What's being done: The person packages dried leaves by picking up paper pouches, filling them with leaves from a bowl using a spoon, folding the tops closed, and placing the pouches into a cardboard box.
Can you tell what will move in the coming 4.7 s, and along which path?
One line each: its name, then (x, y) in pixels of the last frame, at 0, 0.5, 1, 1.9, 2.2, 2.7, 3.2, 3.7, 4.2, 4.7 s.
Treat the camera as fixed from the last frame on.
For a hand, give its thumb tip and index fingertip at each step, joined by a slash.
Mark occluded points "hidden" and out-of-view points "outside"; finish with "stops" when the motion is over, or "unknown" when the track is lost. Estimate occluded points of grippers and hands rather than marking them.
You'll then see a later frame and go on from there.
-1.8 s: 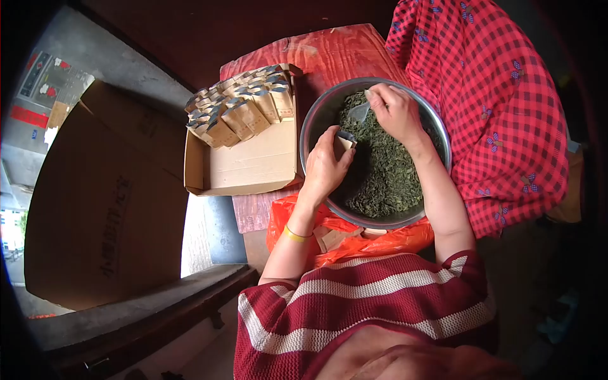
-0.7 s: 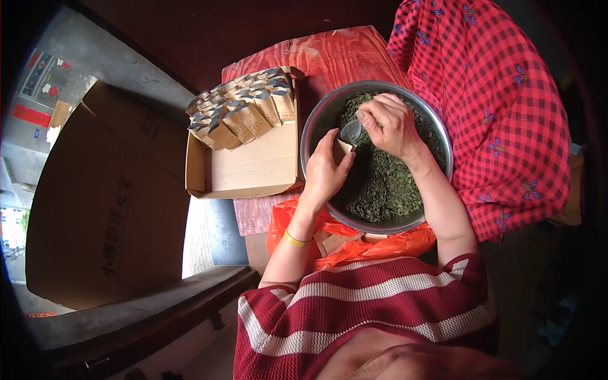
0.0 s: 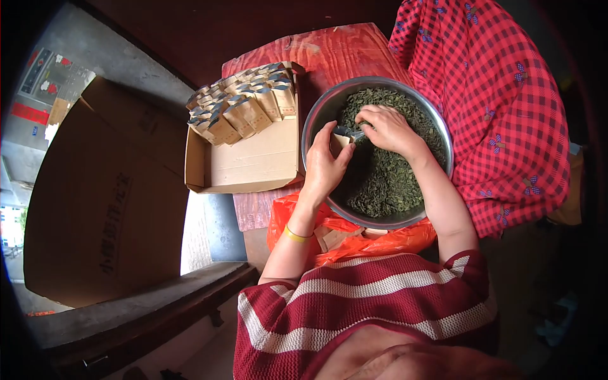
clear plastic spoon: (355, 135) (360, 134) (365, 133) hidden hidden hidden hidden (344, 144) (355, 138) (366, 132)
kraft paper pouch: (340, 142) (339, 142) (342, 143) (349, 145) (350, 154) (346, 148) (343, 149) (341, 127) (347, 140) (348, 147)
left hand: (347, 145)/(333, 123) (348, 142)/(331, 122) (331, 133)/(329, 122) (339, 141)/(337, 143) (341, 150)/(341, 152) (339, 140)/(338, 145) (332, 138)/(332, 139) (326, 136)/(321, 123) (333, 140)/(321, 117) (341, 140)/(343, 140)
right hand: (366, 120)/(364, 117) (358, 149)/(351, 136) (361, 136)/(357, 131) (353, 153)/(351, 146) (354, 167)/(350, 164) (352, 157)/(349, 151) (354, 135)/(354, 128) (348, 125)/(351, 115) (351, 134)/(352, 127) (349, 138)/(351, 128)

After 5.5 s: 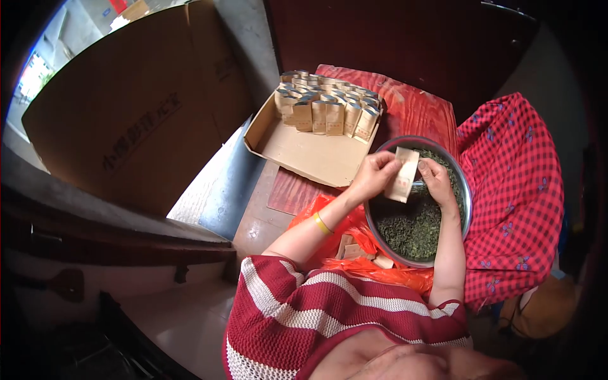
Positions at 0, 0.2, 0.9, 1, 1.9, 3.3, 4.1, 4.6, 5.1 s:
clear plastic spoon: (417, 182) (400, 183) (398, 182) stops
kraft paper pouch: (402, 175) (367, 132) (343, 123) stops
left hand: (400, 163)/(400, 164) (361, 126)/(361, 124) (340, 126)/(338, 120) (352, 144)/(355, 147) (341, 232)/(344, 223) (348, 268)/(353, 257) (353, 274)/(356, 261) (343, 271)/(353, 260) (343, 263)/(358, 253)
right hand: (419, 162)/(413, 163) (414, 166)/(409, 166) (407, 182)/(405, 180) (405, 188)/(404, 185) stops

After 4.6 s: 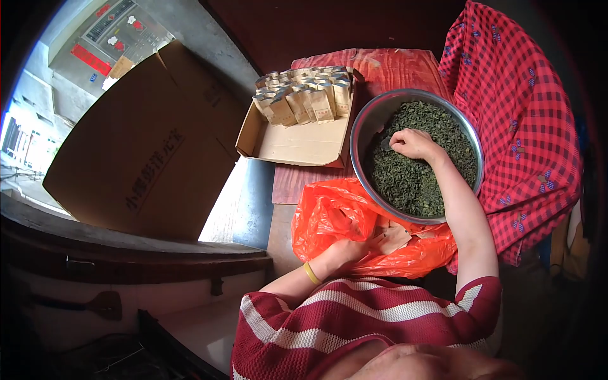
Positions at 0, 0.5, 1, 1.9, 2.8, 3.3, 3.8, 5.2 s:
stack of flat paper pouches: hidden hidden (395, 238) (398, 241) (392, 241) (395, 242) (393, 251) (387, 236)
left hand: (364, 250)/(373, 237) (359, 242)/(374, 227) (374, 249)/(381, 223) (380, 250)/(374, 247) (382, 249)/(387, 231) (383, 254)/(388, 239) (378, 265)/(372, 256) (374, 245)/(379, 238)

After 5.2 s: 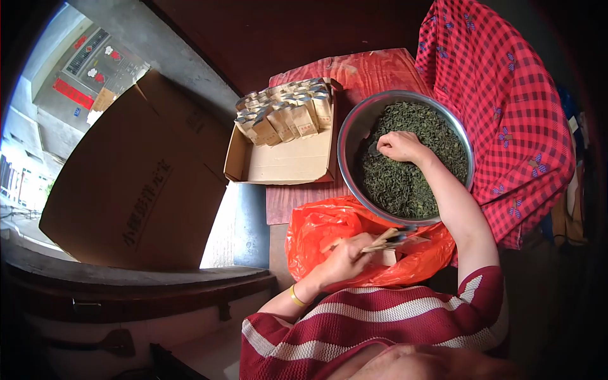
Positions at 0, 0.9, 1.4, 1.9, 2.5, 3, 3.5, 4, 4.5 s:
clear plastic spoon: (374, 148) (325, 160) (325, 160) (325, 160) (369, 137) (403, 121) (419, 120) (432, 113) (432, 101)
stack of flat paper pouches: (385, 243) (394, 196) (404, 218) (406, 220) (399, 186) (417, 214) (420, 221) (402, 214) (402, 214)
kraft paper pouch: hidden hidden hidden hidden hidden hidden hidden (391, 159) (372, 150)
left hand: (374, 254)/(377, 246) (395, 197)/(395, 197) (409, 216)/(413, 213) (412, 220)/(413, 219) (405, 189)/(408, 183) (402, 224)/(406, 190) (408, 216)/(408, 197) (390, 167)/(399, 164) (373, 158)/(378, 155)
right hand: (384, 149)/(381, 148) (384, 189)/(383, 175) (382, 180)/(376, 171) (391, 150)/(384, 143) (384, 156)/(380, 144) (391, 134)/(389, 115) (390, 130)/(391, 125) (399, 127)/(397, 120) (400, 117)/(393, 116)

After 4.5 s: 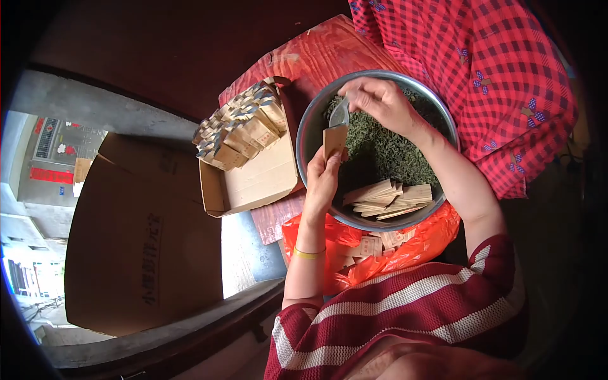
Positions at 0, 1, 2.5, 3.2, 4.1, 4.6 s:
clear plastic spoon: (340, 112) (352, 108) (351, 129) (346, 148) (341, 130) (260, 204)
kraft paper pouch: (334, 142) (334, 149) (339, 148) (344, 154) stops
left hand: (338, 151)/(344, 145) (343, 153)/(349, 150) (343, 152)/(339, 150) (354, 160)/(340, 146) stops
right hand: (349, 101)/(342, 101) (362, 87)/(353, 89) (345, 117)/(347, 117) (347, 124)/(349, 120) (367, 82)/(370, 88) (348, 128)/(351, 125)

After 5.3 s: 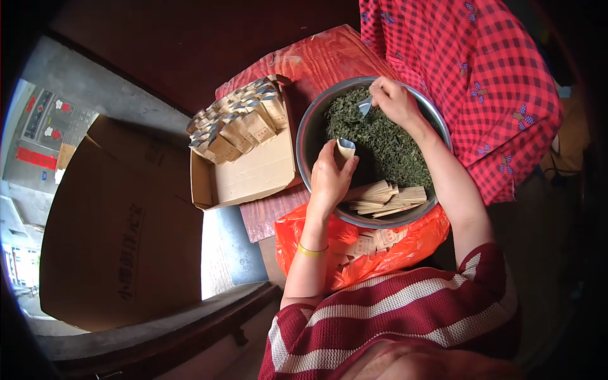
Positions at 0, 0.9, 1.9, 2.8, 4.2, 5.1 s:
clear plastic spoon: (366, 106) (381, 106) (342, 138) (377, 107) (370, 123) (388, 115)
left hand: (354, 158)/(336, 143) (352, 156)/(334, 141) (353, 158)/(334, 140) (357, 157)/(351, 140) (361, 168)/(357, 159) (354, 155)/(364, 158)
right hand: (370, 88)/(373, 93) (382, 88)/(385, 90) (349, 131)/(353, 128) (354, 147)/(354, 138) (368, 166)/(342, 165) (350, 148)/(351, 154)

